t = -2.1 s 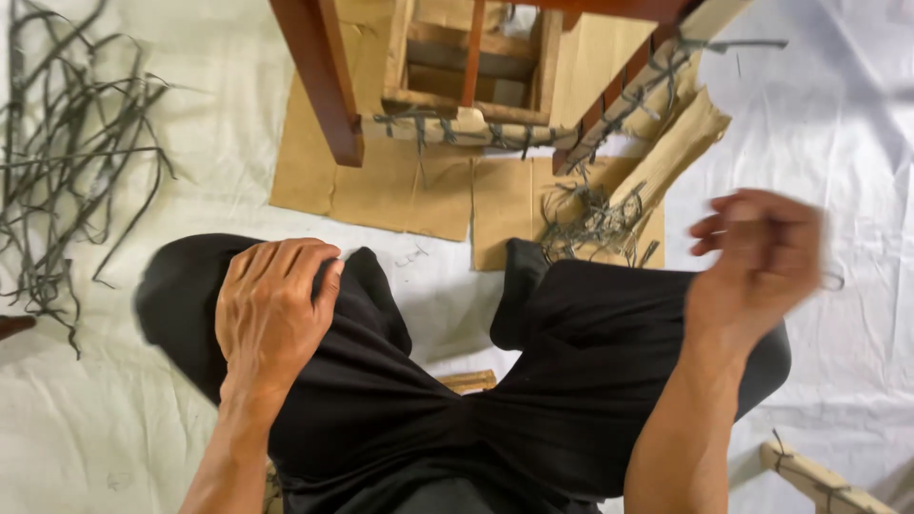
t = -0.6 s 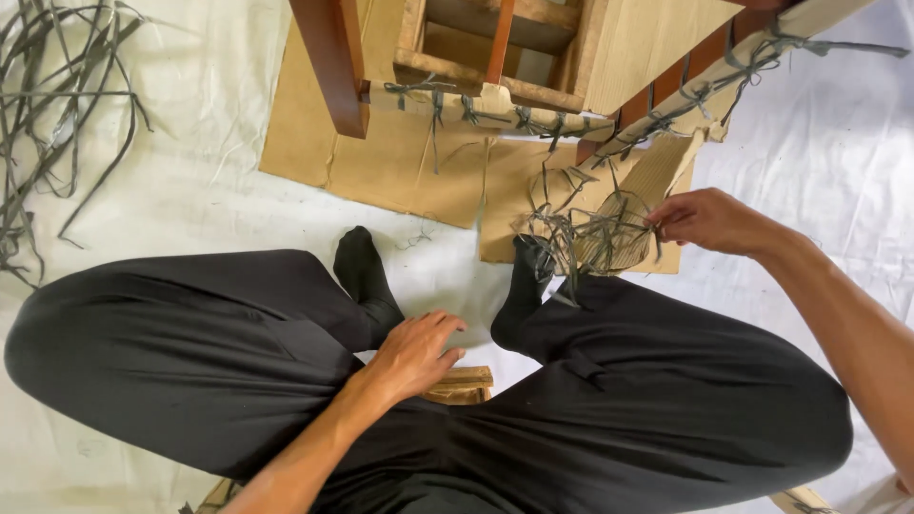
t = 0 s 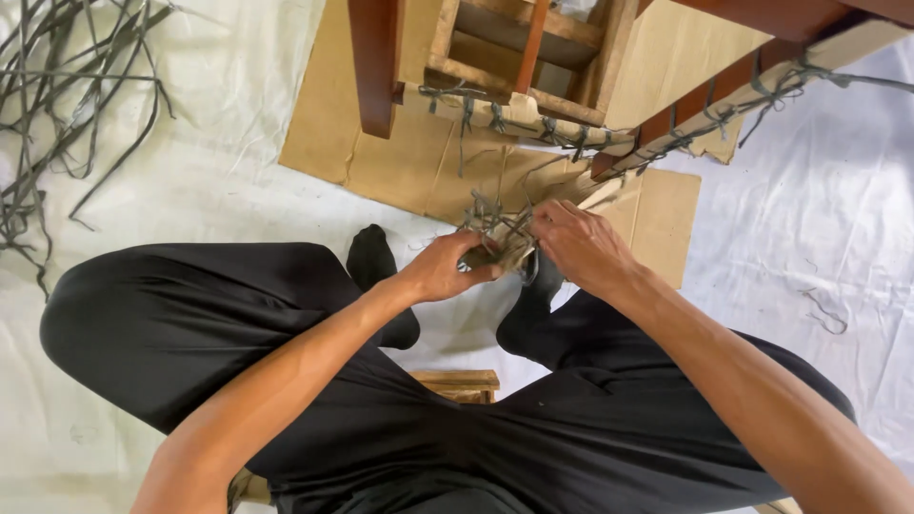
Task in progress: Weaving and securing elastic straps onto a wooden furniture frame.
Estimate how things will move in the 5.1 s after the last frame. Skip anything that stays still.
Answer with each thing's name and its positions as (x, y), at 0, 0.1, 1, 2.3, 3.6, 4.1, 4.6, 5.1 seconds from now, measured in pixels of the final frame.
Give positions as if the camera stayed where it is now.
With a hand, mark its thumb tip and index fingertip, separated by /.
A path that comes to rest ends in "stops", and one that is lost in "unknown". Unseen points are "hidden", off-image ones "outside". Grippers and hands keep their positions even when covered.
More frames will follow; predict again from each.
long cardboard wrapping strip: (571, 200) (555, 207) (506, 221) (666, 227) (632, 233) (396, 43) (392, 34) (370, 9)
ribbed corrugated cardboard piece: hidden hidden (495, 251) (479, 224) stops
small tangle of dark elastic straps: (500, 228) (493, 220) (470, 207) (447, 193) stops
left hand: (501, 275)/(495, 251) (478, 264)/(481, 249) (425, 230)/(435, 212) (481, 259)/(486, 244) (520, 240)/(522, 207) (354, 111)/(366, 103) (356, 80)/(358, 81) (384, 16)/outside
right hand: (542, 240)/(547, 237) (535, 231)/(537, 228) (549, 239)/(542, 224) (568, 235)/(578, 238) (525, 233)/(518, 232) (504, 159)/(498, 113) (390, 42)/(418, 2) outside

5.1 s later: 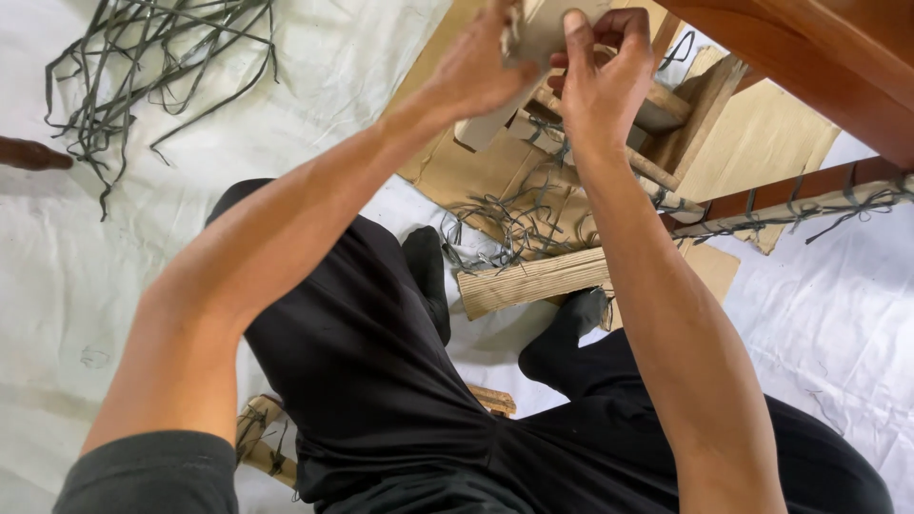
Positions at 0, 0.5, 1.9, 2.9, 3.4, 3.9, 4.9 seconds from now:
long cardboard wrapping strip: (531, 57) (545, 53) (589, 13) (548, 51) hidden hidden (556, 29)
single dark elastic strap: hidden hidden hidden (554, 266) (539, 260) (570, 166) (627, 75)
left hand: (543, 69)/outside (521, 86)/outside (561, 71)/outside (552, 54)/(536, 32) unknown
right hand: (567, 13)/(591, 31) (575, 46)/(585, 49) (539, 237)/(540, 245) (589, 259)/(591, 256) (513, 275)/(520, 266) (579, 175)/(580, 174) (641, 34)/(634, 32)

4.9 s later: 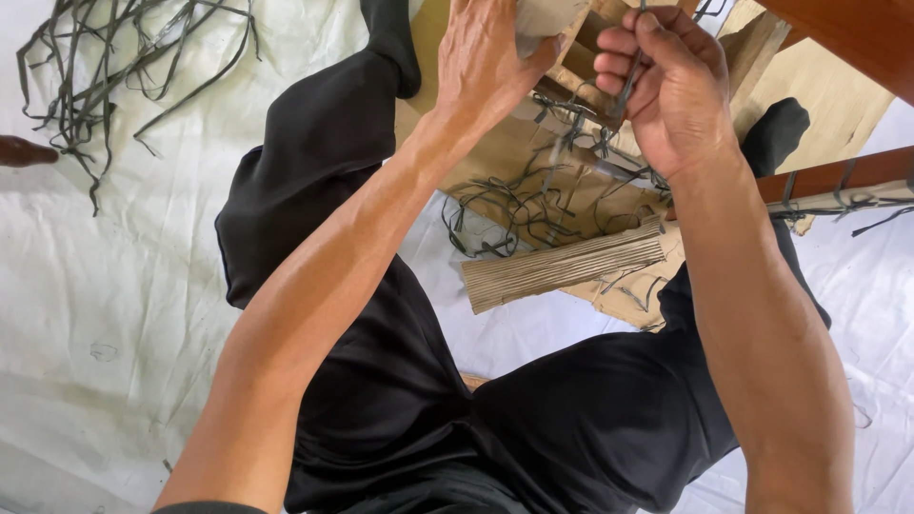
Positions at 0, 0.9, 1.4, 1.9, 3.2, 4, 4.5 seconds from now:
long cardboard wrapping strip: (543, 26) (560, 86) stops
single dark elastic strap: (631, 71) (676, 130) (603, 134) (608, 143) (652, 117) (370, 71) (630, 103)
left hand: (553, 42)/outside (626, 196)/(624, 155) (617, 161)/(601, 165) (615, 155)/(596, 163) (588, 119)/(593, 118) outside (597, 135)/(600, 150)
right hand: (646, 23)/(638, 20) (700, 126)/(700, 121) (606, 171)/(621, 151) (624, 167)/(633, 166) (735, 133)/(743, 123) (685, 227)/(678, 235) (657, 165)/(625, 128)

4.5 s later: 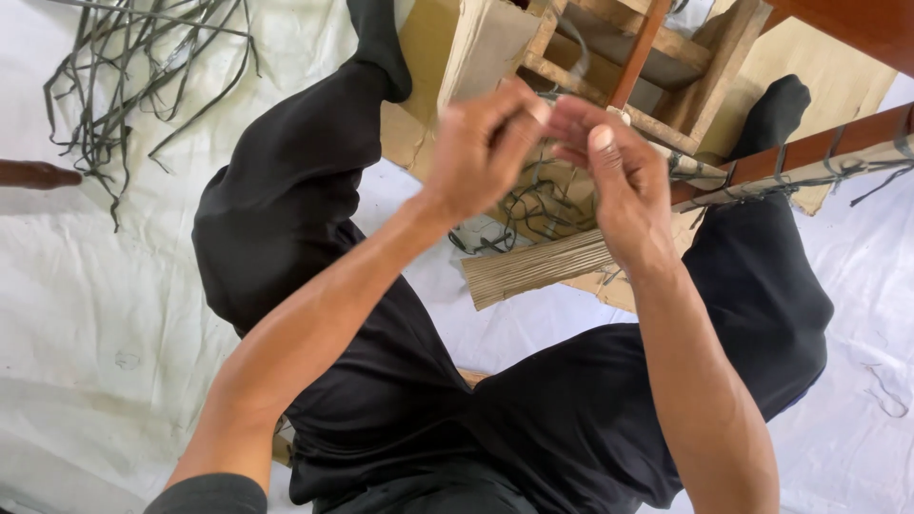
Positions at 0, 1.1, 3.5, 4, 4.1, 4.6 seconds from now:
long cardboard wrapping strip: (483, 54) (470, 61) hidden outside stops
single dark elastic strap: (563, 79) (594, 113) outside (490, 8) (487, 12) (461, 4)
left hand: (536, 113)/(541, 127) (537, 5)/outside unknown
right hand: (593, 133)/(564, 104) (609, 117)/(575, 118) outside (504, 4)/outside outside outside

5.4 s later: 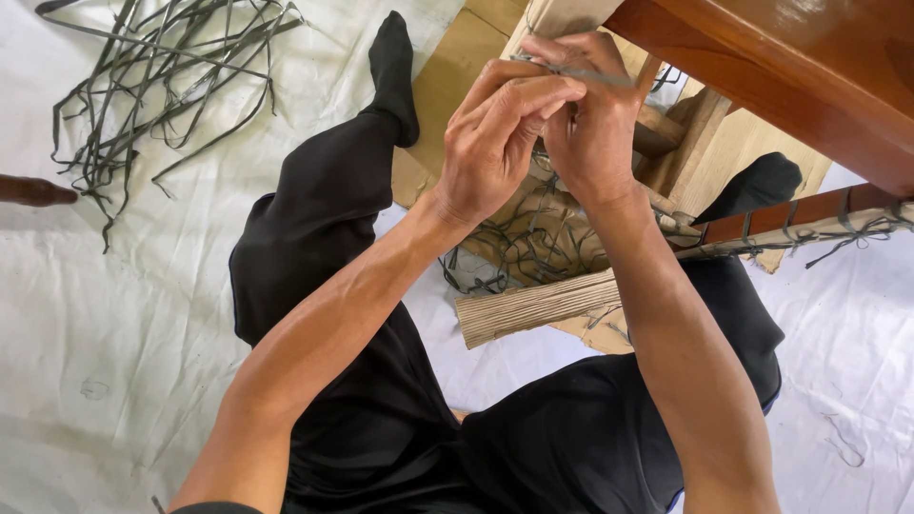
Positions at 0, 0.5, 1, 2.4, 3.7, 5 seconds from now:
single dark elastic strap: (568, 70) (534, 58) (544, 67) (572, 43) (562, 42) (543, 35)
left hand: (565, 104)/(575, 86) (530, 83)/(532, 52) (535, 44)/(527, 66) (545, 22)/(544, 13) (563, 49)/(559, 36) (537, 48)/(506, 69)
right hand: (541, 73)/(526, 47) (540, 68)/(532, 66) (544, 60)/(547, 48) (592, 54)/(601, 58) (596, 62)/(583, 31) (547, 34)/(555, 24)

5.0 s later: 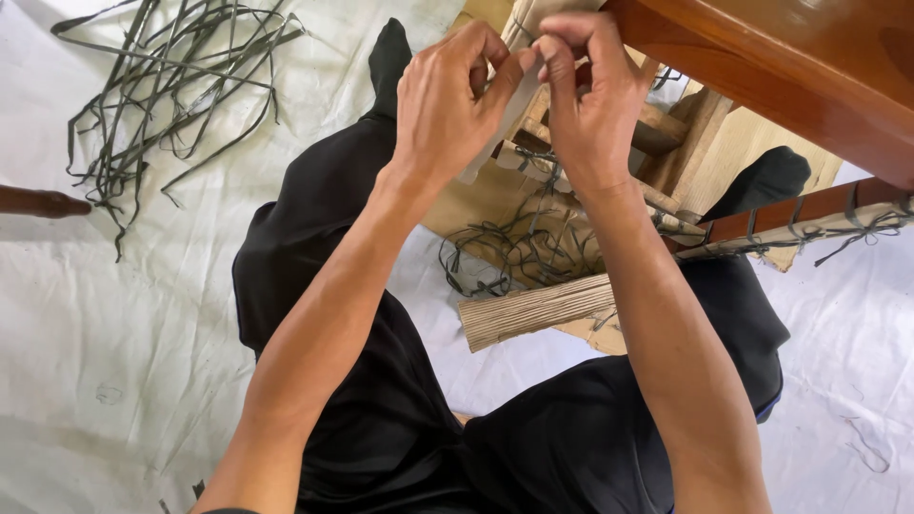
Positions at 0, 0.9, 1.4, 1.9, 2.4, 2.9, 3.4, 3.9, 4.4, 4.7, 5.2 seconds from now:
single dark elastic strap: (534, 40) (565, 26) (595, 20) (561, 31) (564, 53) (559, 38) (557, 39) (570, 59) (560, 37) (557, 37) hidden
left hand: (529, 54)/(497, 76) (532, 45)/(541, 23) (544, 42)/(545, 29) (547, 35)/(545, 24) (538, 28)/outside (538, 49)/(532, 38) (547, 47)/(542, 35) (547, 55)/(544, 46) (533, 51)/(531, 47) (515, 58)/(508, 49) (394, 181)/(379, 159)
right hand: (539, 39)/(546, 29) (555, 33)/(553, 27) (575, 22)/(586, 9) (562, 44)/(563, 53) (550, 43)/(547, 45) (555, 42)/(555, 41) (553, 50)/(553, 42) (550, 35)/(552, 34) (579, 28)/(582, 28) (622, 30)/(625, 26) (716, 228)/(718, 232)

